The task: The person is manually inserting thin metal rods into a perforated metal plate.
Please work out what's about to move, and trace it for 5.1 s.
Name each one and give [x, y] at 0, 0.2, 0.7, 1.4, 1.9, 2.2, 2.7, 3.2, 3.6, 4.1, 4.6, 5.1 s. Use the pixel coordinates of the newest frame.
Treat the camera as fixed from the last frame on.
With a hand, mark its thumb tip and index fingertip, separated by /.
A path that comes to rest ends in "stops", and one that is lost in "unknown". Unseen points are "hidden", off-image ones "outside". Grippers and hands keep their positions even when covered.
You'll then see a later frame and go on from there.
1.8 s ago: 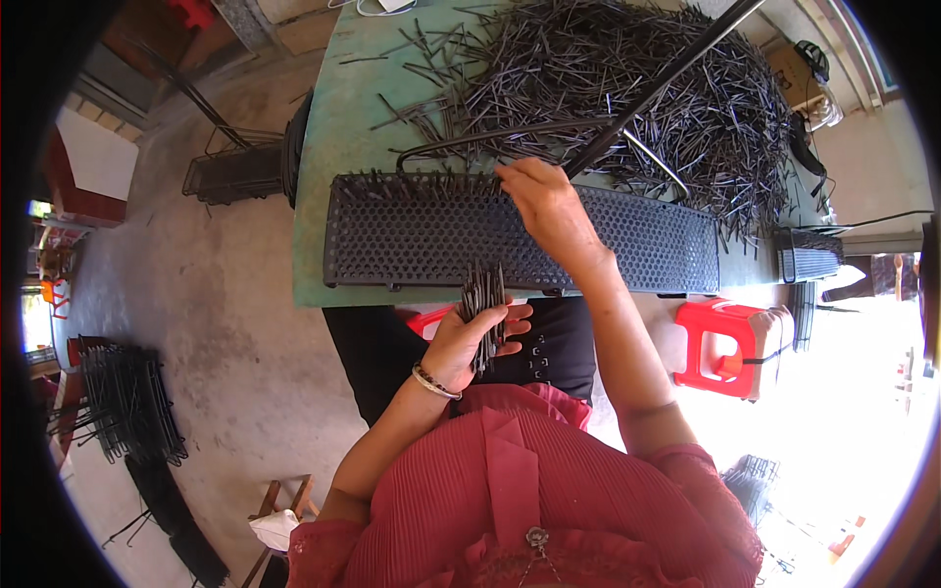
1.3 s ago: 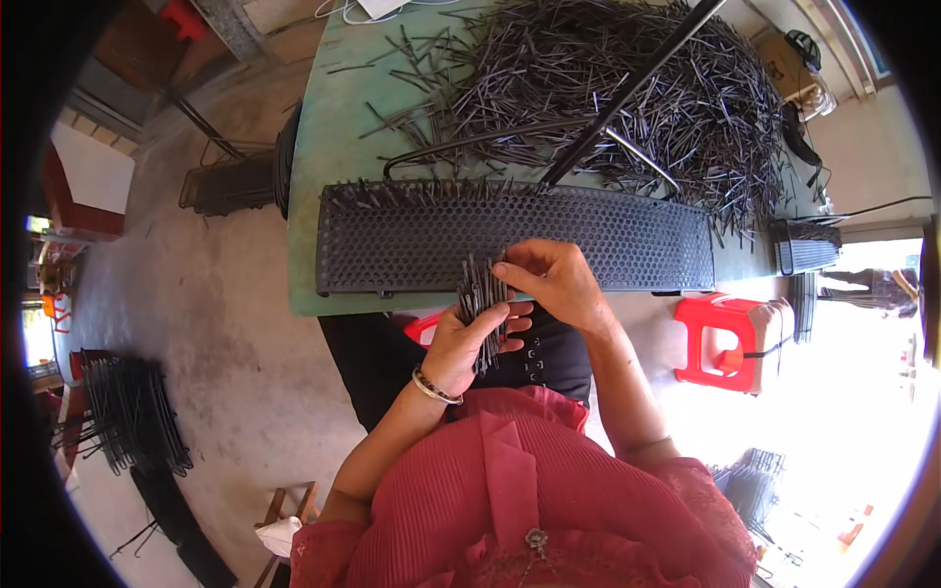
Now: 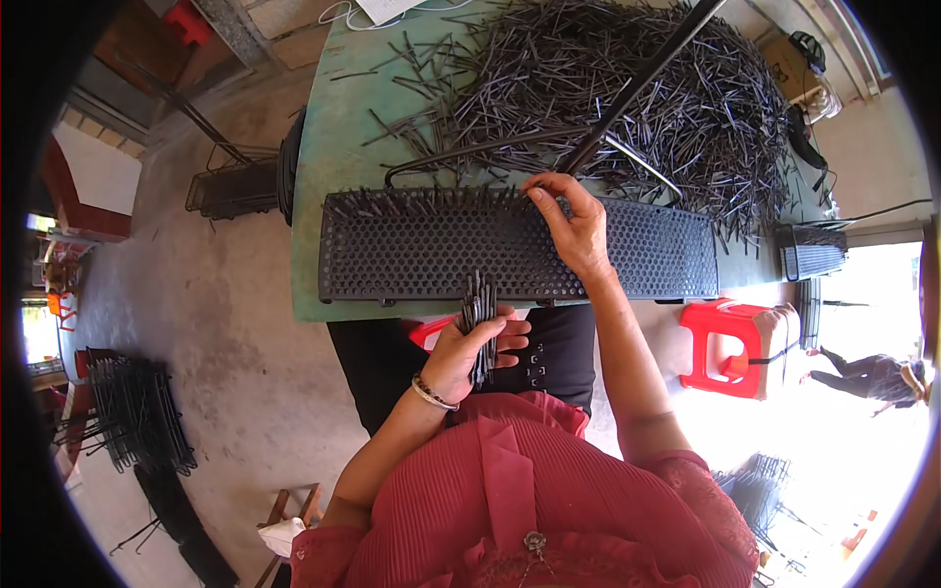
thin dark rod: hidden hidden hidden hidden [513, 304] [517, 311] [523, 315] [561, 213] [540, 193] [533, 195] hidden hidden
right hand: [534, 195]/[533, 184] [529, 193]/[528, 177] [524, 201]/[515, 183] [527, 205]/[528, 184] [508, 284]/[509, 283] [514, 289]/[513, 292] [526, 285]/[517, 279] [583, 213]/[576, 199] [558, 190]/[555, 175] [548, 197]/[544, 181] [544, 207]/[535, 183] [542, 218]/[543, 195]

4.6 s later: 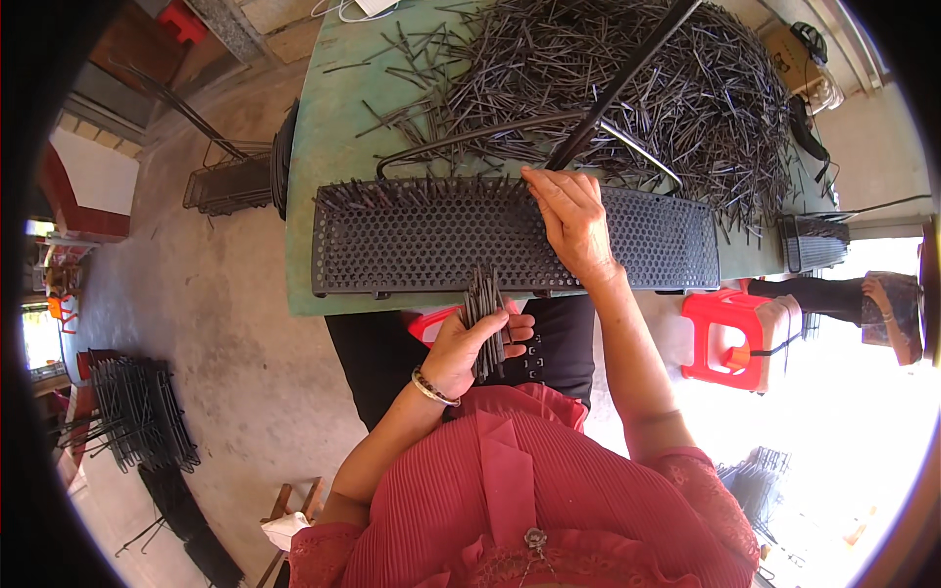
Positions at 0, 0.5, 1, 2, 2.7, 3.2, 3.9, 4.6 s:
thin dark rod: hidden hidden [532, 277] [542, 184] hidden hidden hidden hidden
thin dark rod: hidden hidden hidden hidden hidden [528, 308] [554, 182] [552, 180]
left hand: [503, 312]/[515, 306] [504, 314]/[516, 308] [509, 304]/[523, 295] [508, 317]/[524, 306] [514, 309]/[530, 293] [518, 306]/[532, 295] [511, 309]/[523, 305] [510, 312]/[523, 304]
right hand: [540, 195]/[530, 171] [537, 207]/[538, 183] [542, 247]/[542, 243] [552, 184]/[563, 167] [517, 280]/[519, 277] [527, 270]/[524, 269] [574, 178]/[569, 163] [569, 178]/[563, 164]

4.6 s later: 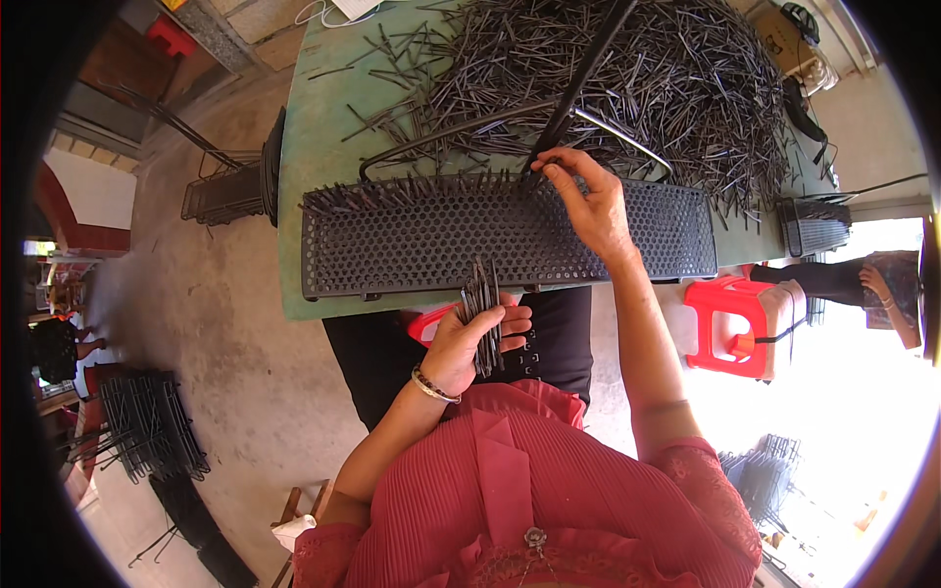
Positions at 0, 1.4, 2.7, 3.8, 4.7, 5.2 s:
right hand: [552, 170]/[545, 156] [508, 267]/[507, 258] [564, 160]/[566, 151] [558, 170]/[561, 151] [589, 172]/[589, 162] [567, 187]/[568, 175]

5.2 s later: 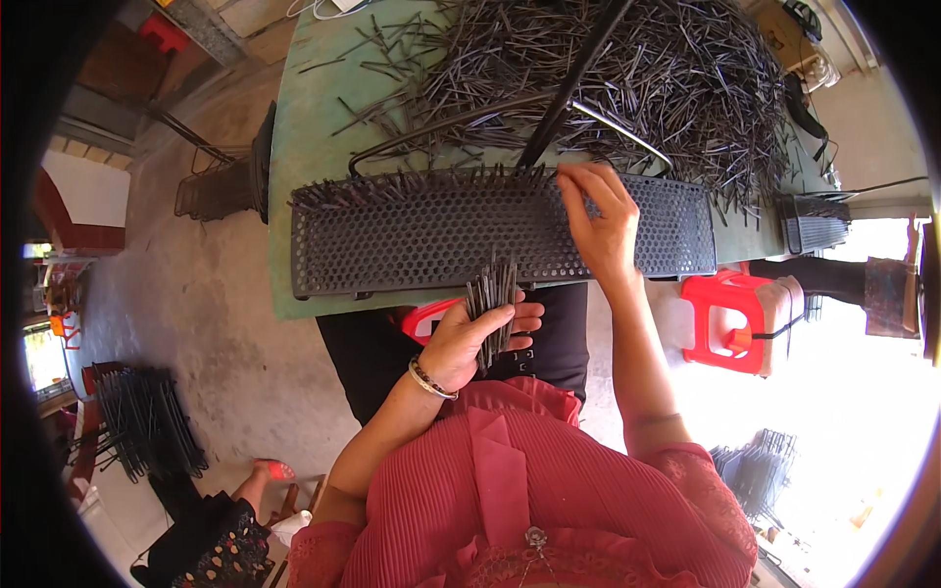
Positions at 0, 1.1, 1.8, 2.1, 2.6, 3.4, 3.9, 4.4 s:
bundle of thin dark rods: [491, 309] [483, 310] [478, 310] [478, 312] [480, 311] [485, 317] [491, 337] [494, 320]
left hand: [509, 306]/[522, 296] [499, 304]/[513, 295] [496, 306]/[508, 298] [495, 307]/[508, 299] [496, 307]/[515, 296] [502, 312]/[518, 297] [509, 327]/[524, 314] [511, 303]/[524, 300]
right hand: [562, 182]/[563, 170] [558, 165]/[560, 150] [558, 171]/[569, 141] [549, 178]/[553, 153] [553, 172]/[550, 151] [499, 291]/[507, 277] [518, 299]/[515, 292] [546, 344]/[536, 330]

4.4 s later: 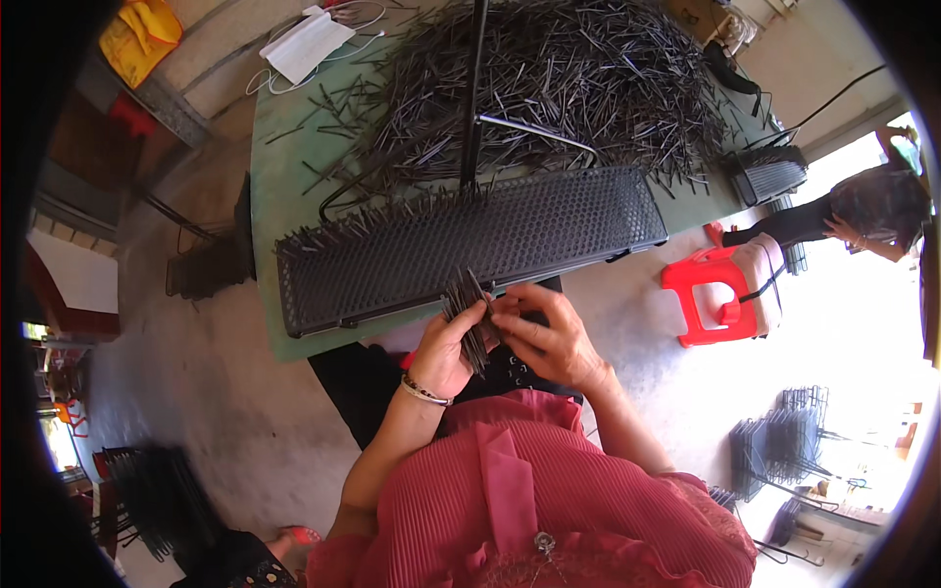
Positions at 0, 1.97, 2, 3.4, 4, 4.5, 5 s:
thin dark rod: hidden hidden hidden [498, 266] [504, 180] hidden hidden
left hand: [478, 303]/[490, 298] [497, 304]/[508, 299] [496, 304]/[507, 298] [492, 294]/[510, 291] [489, 303]/[505, 298] stops
right hand: [517, 333]/[501, 317] [513, 177]/[509, 162] [512, 178]/[508, 163] [508, 238]/[502, 233] [516, 173]/[512, 165] [511, 189]/[507, 164] [510, 192]/[496, 170]

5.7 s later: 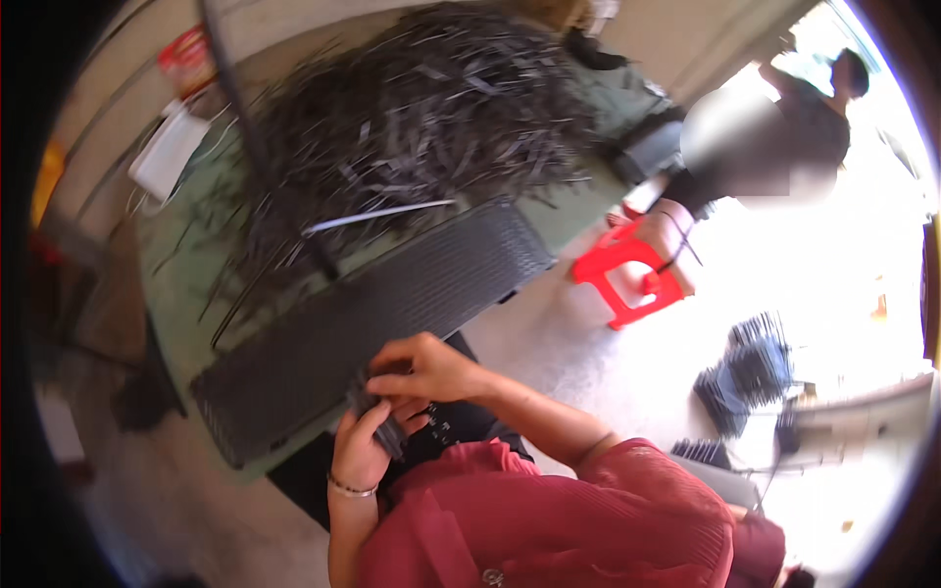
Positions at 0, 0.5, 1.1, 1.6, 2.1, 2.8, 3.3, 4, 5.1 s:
bundle of thin dark rods: [376, 417] [388, 411] [379, 404] [389, 404] [391, 409] [387, 411] [386, 404] [381, 415] [349, 424]
left hand: [385, 403]/[395, 381] [397, 396]/[407, 376] [384, 382]/[404, 368] [395, 384]/[413, 372] [399, 390]/[417, 378] [392, 392]/[409, 374] [395, 388]/[417, 373] [382, 401]/[399, 382] [346, 408]/[362, 385]
right hand: [377, 388]/[375, 372] [398, 371]/[395, 360] [415, 219]/[414, 207] [403, 238]/[401, 227] [400, 250]/[395, 239] [404, 251]/[397, 235] [376, 369]/[372, 357] [403, 225]/[396, 219] [336, 394]/[344, 397]

